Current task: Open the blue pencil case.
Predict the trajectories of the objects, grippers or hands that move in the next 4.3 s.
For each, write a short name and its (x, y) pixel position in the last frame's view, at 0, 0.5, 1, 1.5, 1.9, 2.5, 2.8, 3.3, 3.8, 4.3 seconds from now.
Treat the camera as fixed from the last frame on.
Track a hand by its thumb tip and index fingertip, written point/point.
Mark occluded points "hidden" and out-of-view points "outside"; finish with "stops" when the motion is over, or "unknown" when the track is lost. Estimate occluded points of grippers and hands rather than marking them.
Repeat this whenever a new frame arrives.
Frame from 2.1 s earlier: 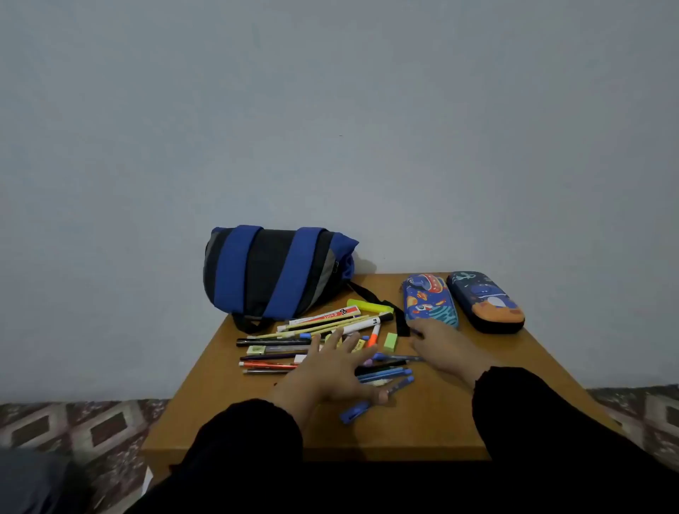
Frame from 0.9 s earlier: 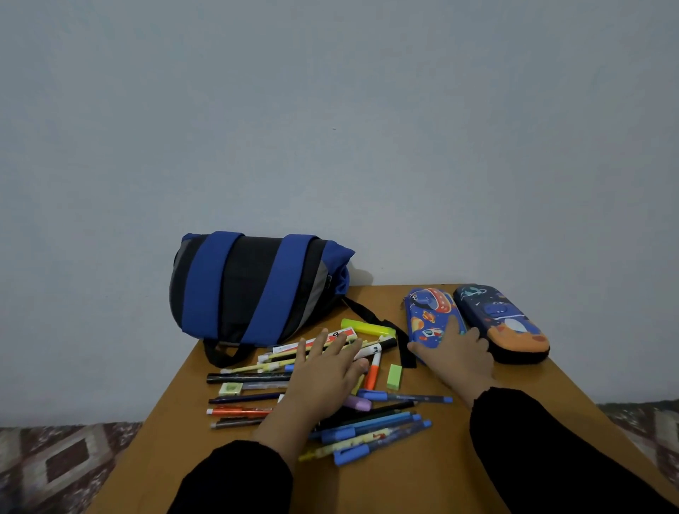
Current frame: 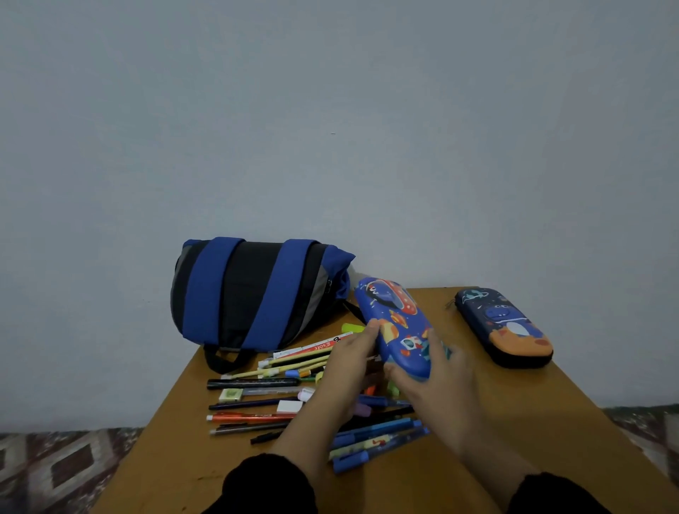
blue space-print pencil case: (401, 326) (377, 373) (377, 409) (370, 403) (352, 385) (319, 343) (319, 343) (318, 334) (351, 343) (368, 333)
left hand: (379, 319)/(389, 335) (365, 363)/(367, 362) (369, 385)/(370, 371) (366, 387)/(361, 372) (336, 374)/(341, 368) (308, 339)/(313, 343) (308, 338)/(310, 343) (305, 332)/(305, 339) (331, 331)/(326, 331) (412, 378)/(352, 315)
right hand: (388, 359)/(431, 324) (386, 315)/(395, 306) (361, 319)/(364, 318) (357, 297)/(370, 303) (392, 294)/(396, 299) (368, 372)/(376, 375) (368, 381)/(376, 388) (345, 397)/(350, 405) (387, 338)/(363, 355) (397, 335)/(373, 337)

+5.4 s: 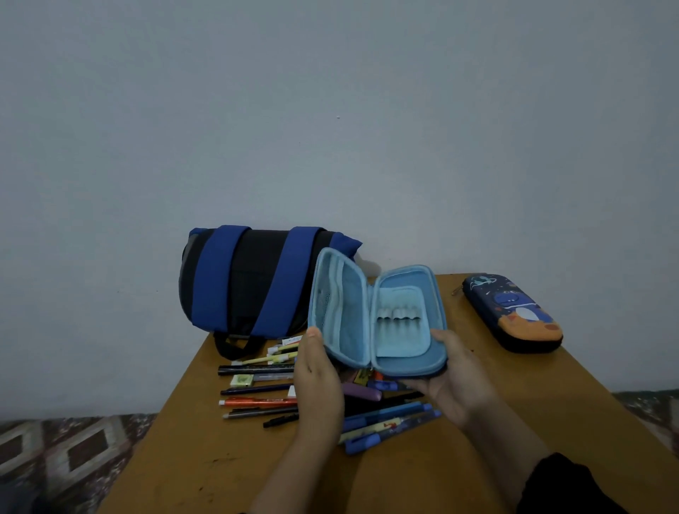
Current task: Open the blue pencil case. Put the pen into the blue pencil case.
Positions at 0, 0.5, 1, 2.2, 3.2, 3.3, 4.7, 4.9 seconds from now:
blue space-print pencil case: (377, 316) (434, 323) (487, 325) (464, 361) (463, 369) (468, 370) (470, 390) (470, 391)
yellow patterned pen: (368, 430) (368, 430) (327, 443) hidden (298, 443) (311, 442) stops
dark blue pen with blue cap: (390, 386) (390, 386) hidden (381, 385) (372, 381) (372, 381) hidden hidden
purple highlighter: (358, 391) (358, 391) (358, 391) (323, 380) stops
left hand: (316, 326)/(328, 319) (358, 359)/(374, 358) (430, 405)/(427, 373) (388, 422)/(387, 417) (374, 413)/(372, 407) (370, 425)/(370, 413) (396, 422)/(407, 398) (386, 420)/(400, 401)
right hand: (423, 330)/(407, 327) (494, 331)/(475, 327) (536, 324)/(518, 314) (536, 377)/(522, 363) (533, 389)/(519, 364) (541, 381)/(534, 355) (453, 441)/(437, 416) (460, 441)/(444, 418)

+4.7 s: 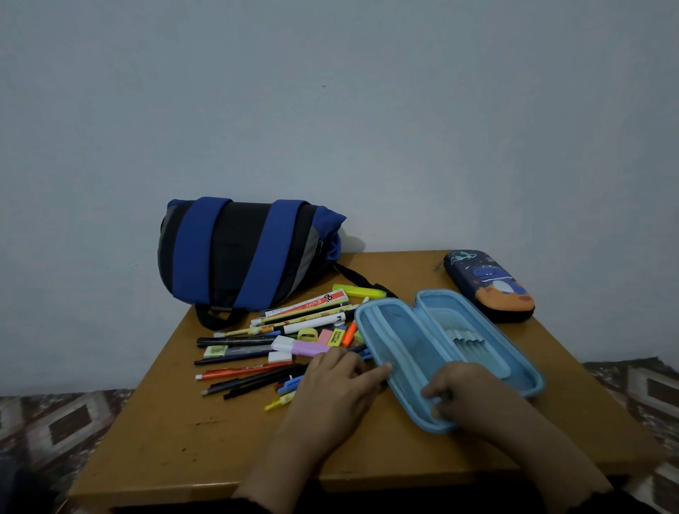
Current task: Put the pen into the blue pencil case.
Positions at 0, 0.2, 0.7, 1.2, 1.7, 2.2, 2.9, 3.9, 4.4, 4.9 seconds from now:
blue space-print pencil case: (446, 355) (446, 356) (445, 356) (447, 357) (450, 360) (439, 359) (450, 362) (468, 350) (459, 354) (458, 367)
left hand: (375, 385)/(385, 364) (365, 383)/(380, 367) (392, 393)/(395, 380) (398, 394)/(397, 384) (395, 394)/(396, 386) (394, 393)/(397, 384) (377, 374)/(387, 354) (396, 351)/(396, 327) (382, 340)/(377, 316) (360, 375)/(351, 367)
right hand: (428, 402)/(414, 380) (435, 402)/(420, 381) (441, 396)/(444, 400) (428, 406)/(440, 389) (404, 361)/(422, 365) (387, 315)/(395, 323) (391, 366)/(412, 363) (448, 341)/(445, 355) (430, 354)/(441, 367) (420, 367)/(432, 376)

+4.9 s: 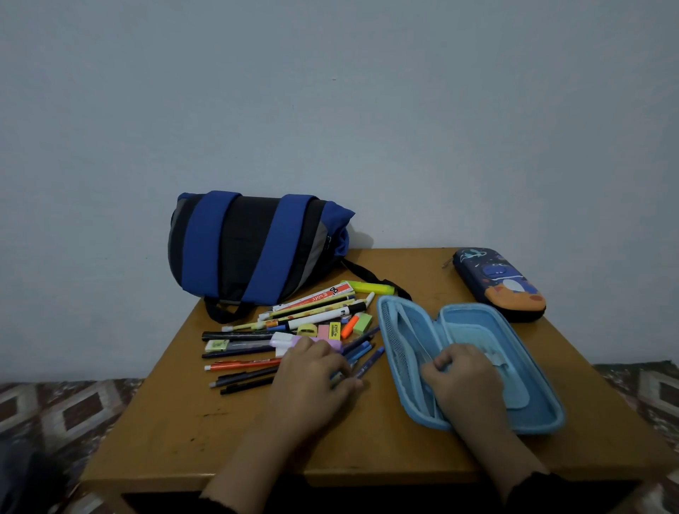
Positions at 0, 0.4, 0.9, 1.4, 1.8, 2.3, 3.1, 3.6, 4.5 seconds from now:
yellow patterned pen: (301, 389) (301, 389) (301, 389) (301, 389) (301, 389) (301, 389) (301, 389) (337, 382) (396, 363)
translucent pen with blue cap: (365, 367) (360, 370) (377, 347) (391, 354) (374, 344) (342, 342) (329, 361) stops
left hand: (367, 372)/(358, 363) (359, 367)/(348, 364) (355, 343)/(354, 343) (371, 348)/(375, 336) (350, 351)/(357, 333) (331, 337)/(334, 328) (329, 370)/(330, 368) (329, 384)/(326, 385) (402, 347)/(398, 348)
right hand: (427, 365)/(440, 374) (418, 362)/(423, 351) (417, 359)/(421, 355) (434, 359)/(431, 348) (436, 359)/(432, 348) (437, 362)/(431, 350) (405, 369)/(415, 366) (417, 370)/(424, 374) (421, 366)/(427, 374)

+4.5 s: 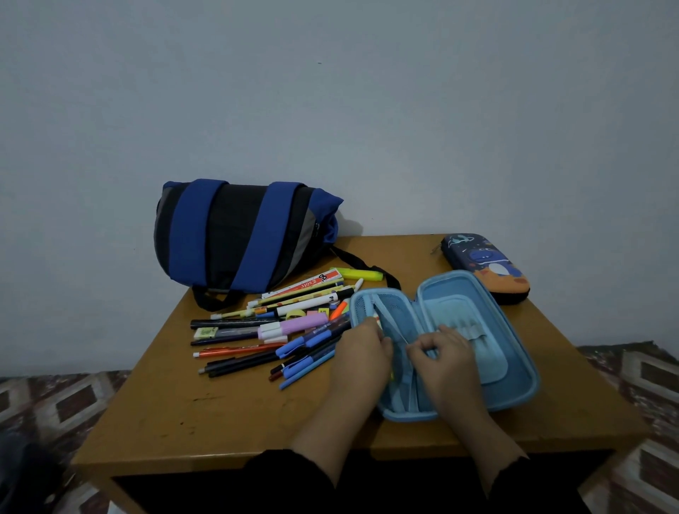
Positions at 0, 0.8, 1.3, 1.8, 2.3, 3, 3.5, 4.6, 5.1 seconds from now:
yellow patterned pen: (383, 346) (400, 357) (409, 355) stops
light blue pen: (310, 369) (310, 369) (310, 369) (310, 369) (333, 354) (383, 362) (407, 368) stops
dark pen with red tip: (300, 362) (300, 362) (300, 362) (300, 362) (300, 362) (300, 362) (300, 362) (300, 362) (326, 350)
left hand: (388, 330)/(385, 331) (387, 351)/(398, 351) (405, 376)/(399, 350) (329, 342)/(337, 337) (320, 358)/(316, 359) (380, 333)/(383, 342) (396, 364)/(401, 365) (313, 353)/(310, 342) (312, 354)/(307, 348)

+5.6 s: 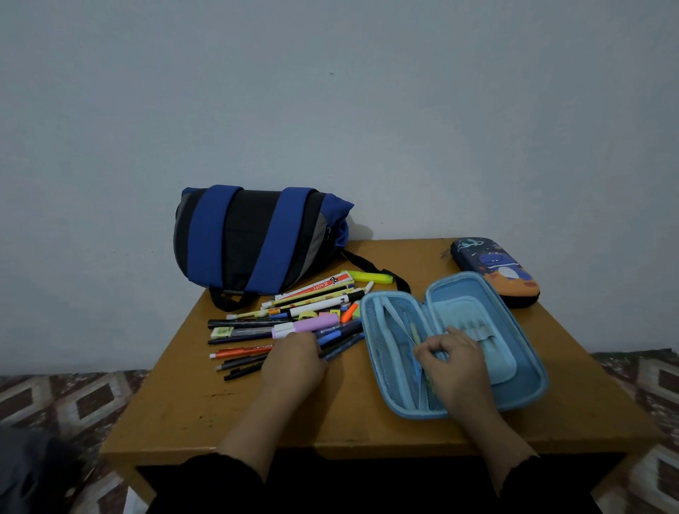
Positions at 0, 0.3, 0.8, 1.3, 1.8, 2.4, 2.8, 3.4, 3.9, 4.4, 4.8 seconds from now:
dark pen with red tip: (339, 349) (340, 350) (337, 350) (374, 349) (410, 364) (412, 358) hidden hidden hidden hidden hidden
black pen: (247, 372) (247, 372) (247, 372) (247, 372) (247, 372) (247, 372) (247, 372) (296, 361) (306, 356) (384, 354) (379, 349)
left hand: (323, 355)/(321, 350) (323, 358)/(318, 354) (322, 355)/(321, 350) (384, 343)/(376, 351) (394, 351)/(399, 347) (415, 364)/(408, 355) (309, 335)/(316, 330) (282, 351)/(291, 341) (313, 333)/(318, 336) (373, 339)/(383, 332) (367, 347)/(370, 329)

